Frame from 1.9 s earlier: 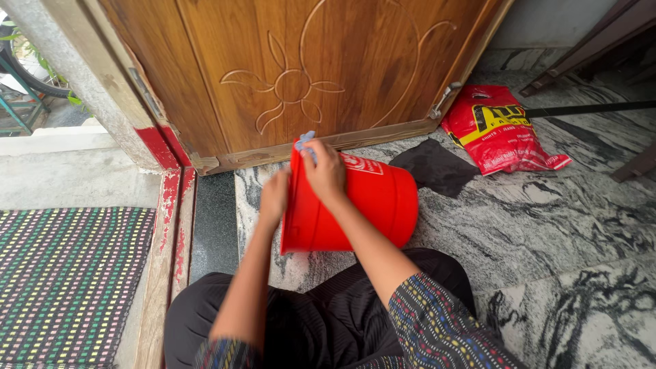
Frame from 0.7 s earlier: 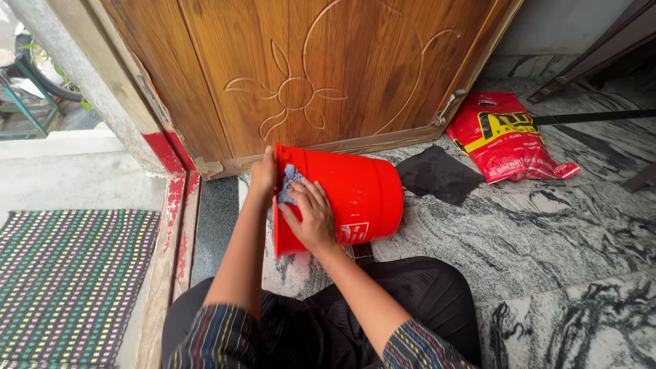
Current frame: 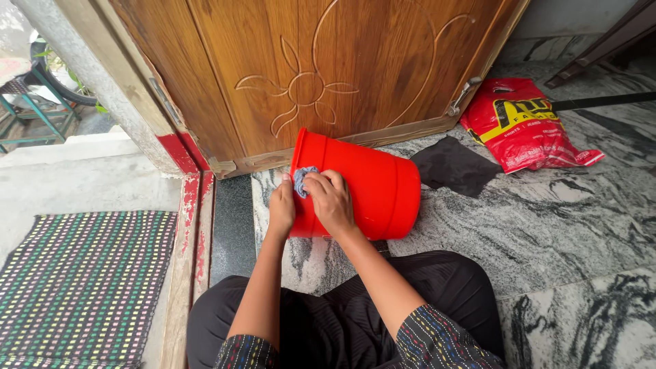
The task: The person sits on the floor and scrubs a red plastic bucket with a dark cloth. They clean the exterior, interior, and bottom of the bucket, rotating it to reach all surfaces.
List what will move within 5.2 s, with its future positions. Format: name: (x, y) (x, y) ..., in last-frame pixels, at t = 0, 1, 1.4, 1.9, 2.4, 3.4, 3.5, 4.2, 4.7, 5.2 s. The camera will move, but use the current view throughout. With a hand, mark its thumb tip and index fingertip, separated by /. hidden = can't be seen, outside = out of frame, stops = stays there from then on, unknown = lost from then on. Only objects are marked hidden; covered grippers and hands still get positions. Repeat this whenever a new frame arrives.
red plastic bucket: (355, 189) (354, 201) (351, 204) (357, 195) (351, 189) (346, 195) (346, 192) (353, 197) (348, 199) (351, 205)
small light blue cloth: (302, 179) (303, 148) (406, 175) (315, 175) (399, 187) hidden hidden (313, 156) (415, 179) (307, 161)
left hand: (285, 175)/(296, 195) (295, 179)/(303, 194) (294, 181)/(300, 195) (301, 153)/(298, 169) (288, 159)/(298, 167) (297, 139)/(296, 153) (298, 145)/(300, 148) (290, 153)/(301, 161) (288, 155)/(304, 160) (282, 157)/(296, 174)
right hand: (308, 188)/(306, 181) (300, 145)/(301, 138) (402, 160)/(404, 163) (314, 209)/(306, 191) (395, 206)/(400, 191) (396, 163)/(394, 155) (396, 162)/(395, 153) (309, 184)/(304, 161) (415, 200)/(416, 181) (303, 185)/(299, 162)

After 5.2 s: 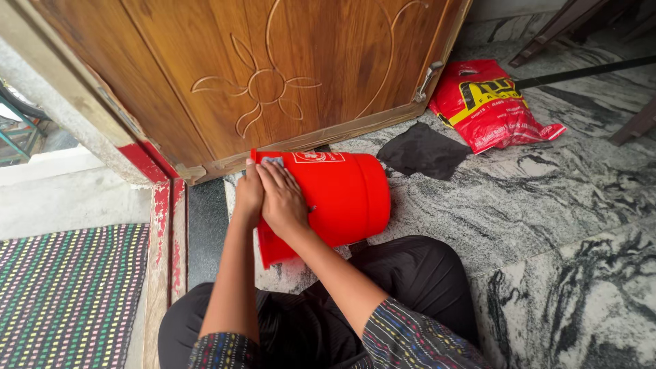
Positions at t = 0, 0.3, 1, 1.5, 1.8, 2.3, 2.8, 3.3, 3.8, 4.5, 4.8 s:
red plastic bucket: (323, 202) (321, 202) (326, 192) (324, 200) (315, 198) (319, 193) (313, 196) (308, 197) (316, 191) (273, 183) (270, 201)
small light blue cloth: (272, 162) (344, 161) (295, 167) (310, 162) (372, 169) (292, 167) (388, 161) (425, 210) stops
dark grey cloth: (423, 152) (423, 152) (423, 152) (423, 152) (423, 152) (423, 152) (423, 152) (423, 152) (430, 144) (419, 187) (501, 177)
left hand: (249, 159)/(267, 175) (255, 150)/(262, 170) (271, 195)/(274, 204) (253, 166)/(266, 187) (248, 152)/(260, 164) (256, 176)/(271, 196) (252, 174)/(262, 196) (264, 193)/(266, 201) (272, 189)/(272, 197) (320, 211)/(307, 211) (301, 206)/(291, 197)
right hand: (268, 186)/(262, 164) (350, 173)/(344, 159) (295, 177)/(292, 168) (320, 181)/(316, 162) (378, 167)/(381, 161) (299, 186)/(290, 177) (392, 170)/(395, 160) (434, 173)/(439, 164) (452, 119)/(436, 121) (425, 146)/(397, 132) (546, 129)/(495, 93)

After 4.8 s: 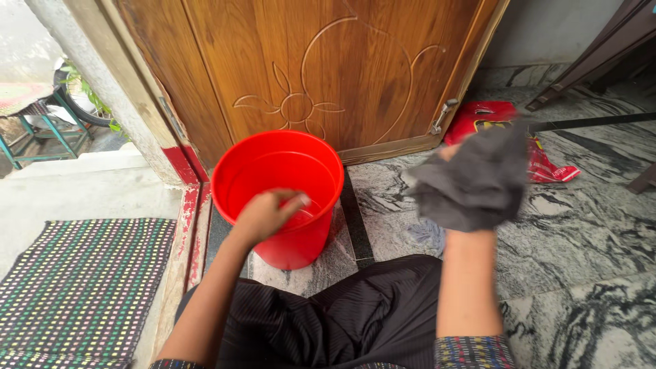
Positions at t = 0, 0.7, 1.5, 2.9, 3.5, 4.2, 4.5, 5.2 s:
red plastic bucket: (280, 195) (302, 179) (312, 189) (320, 186) (319, 187) (324, 189) (322, 187) (310, 176)
dark grey cloth: (474, 179) (317, 156) (328, 169) (306, 192) (311, 188) (315, 176) (315, 171) (320, 171)
left hand: (306, 202)/(299, 195) (253, 181)/(250, 147) (259, 198)/(262, 164) (267, 199)/(265, 167) (265, 199)/(264, 167) (270, 200)/(267, 168) (266, 201)/(262, 172) (258, 198)/(248, 170)
right hand: (515, 143)/(476, 113) (336, 138)/(336, 147) (338, 170)/(339, 164) (312, 201)/(310, 191) (318, 183)/(318, 184) (315, 191)/(317, 178) (322, 181)/(321, 166) (325, 180)/(339, 159)

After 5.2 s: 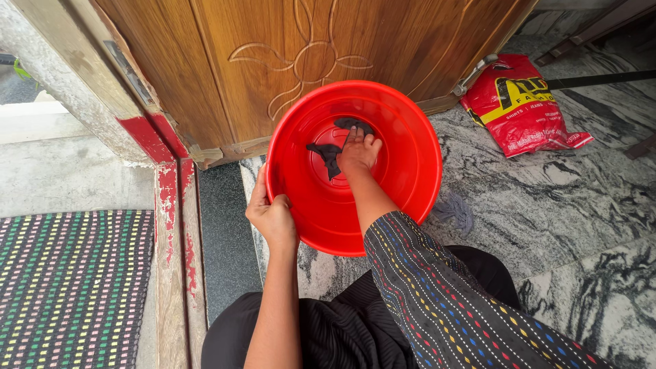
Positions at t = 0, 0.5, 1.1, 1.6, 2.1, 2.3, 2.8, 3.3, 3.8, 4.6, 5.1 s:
red plastic bucket: (354, 168) (360, 174) (360, 177) (370, 173) (362, 172) (369, 174) (374, 181) (374, 176) (372, 179) (355, 166) (361, 167)
dark grey cloth: (337, 146) (364, 151) (317, 164) (338, 151) (340, 185) (350, 146) (321, 170) (325, 226) (326, 179) (393, 168) (366, 196)
left hand: (284, 199)/(265, 162) (287, 200)/(272, 162) (289, 201)/(273, 164) (294, 197)/(284, 162) (291, 200)/(276, 165) (294, 197)/(283, 164) (297, 198)/(292, 162) (299, 197)/(290, 163) (300, 197)/(291, 162) (294, 195)/(276, 161) (295, 196)/(279, 159)
right hand: (341, 155)/(356, 128) (360, 165)/(375, 150) (322, 176)/(315, 170) (349, 152)/(348, 141) (355, 179)/(353, 171) (360, 143)/(364, 145) (328, 187)/(327, 186) (334, 249)/(338, 241) (336, 194)/(336, 191) (430, 145)/(415, 159) (363, 159)/(359, 149)

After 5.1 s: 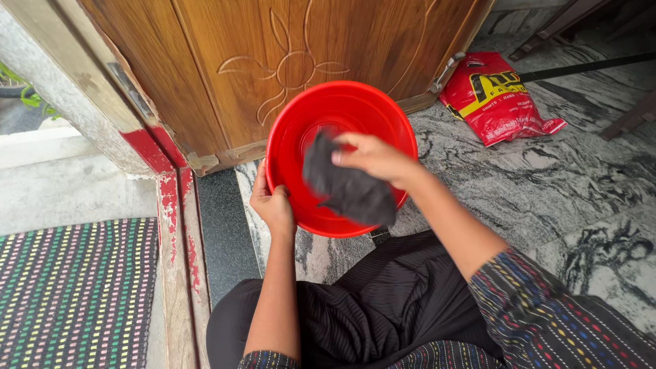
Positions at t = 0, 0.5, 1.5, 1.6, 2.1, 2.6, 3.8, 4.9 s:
red plastic bucket: (341, 159) (349, 167) (354, 173) (353, 169) (343, 161) (345, 160) (358, 176) (356, 168)
dark grey cloth: (346, 183) (340, 196) (355, 205) (370, 188) (303, 206) (314, 204) (360, 181) (372, 160)
left hand: (283, 189)/(267, 157) (285, 191)/(275, 159) (289, 190)/(283, 160) (289, 189)/(282, 157) (283, 189)/(270, 157) (299, 192)/(276, 162) (293, 192)/(290, 157) (292, 187)/(285, 155)
right hand: (340, 150)/(338, 142) (337, 194)/(353, 186) (357, 223)/(357, 206) (368, 201)/(363, 182) (314, 238)/(302, 208) (318, 231)/(309, 214) (338, 201)/(354, 183) (370, 177)/(374, 166)

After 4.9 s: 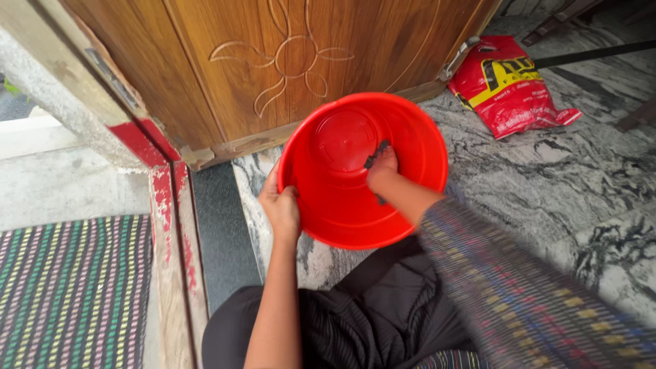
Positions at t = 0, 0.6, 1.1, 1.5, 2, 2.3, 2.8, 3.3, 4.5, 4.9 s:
red plastic bucket: (362, 170) (351, 159) (350, 161) (346, 157) (341, 154) (348, 159) (347, 156) (349, 159) (353, 164) (349, 164)
dark grey cloth: (376, 158) (322, 139) (314, 160) (337, 140) (310, 150) (325, 186) (332, 124) (318, 128) (306, 165) (318, 185)
left hand: (292, 191)/(285, 156) (287, 192)/(275, 159) (285, 195)/(275, 162) (284, 192)/(270, 159) (282, 194)/(267, 161) (285, 194)/(271, 160) stops
right hand: (374, 176)/(378, 164) (329, 138)/(323, 129) (318, 171)/(316, 169) (348, 125)/(349, 123) (311, 173)/(306, 166) (326, 178)/(322, 174) (327, 148)/(327, 125) (320, 148)/(312, 137) (300, 157)/(296, 149) (324, 188)/(325, 185)

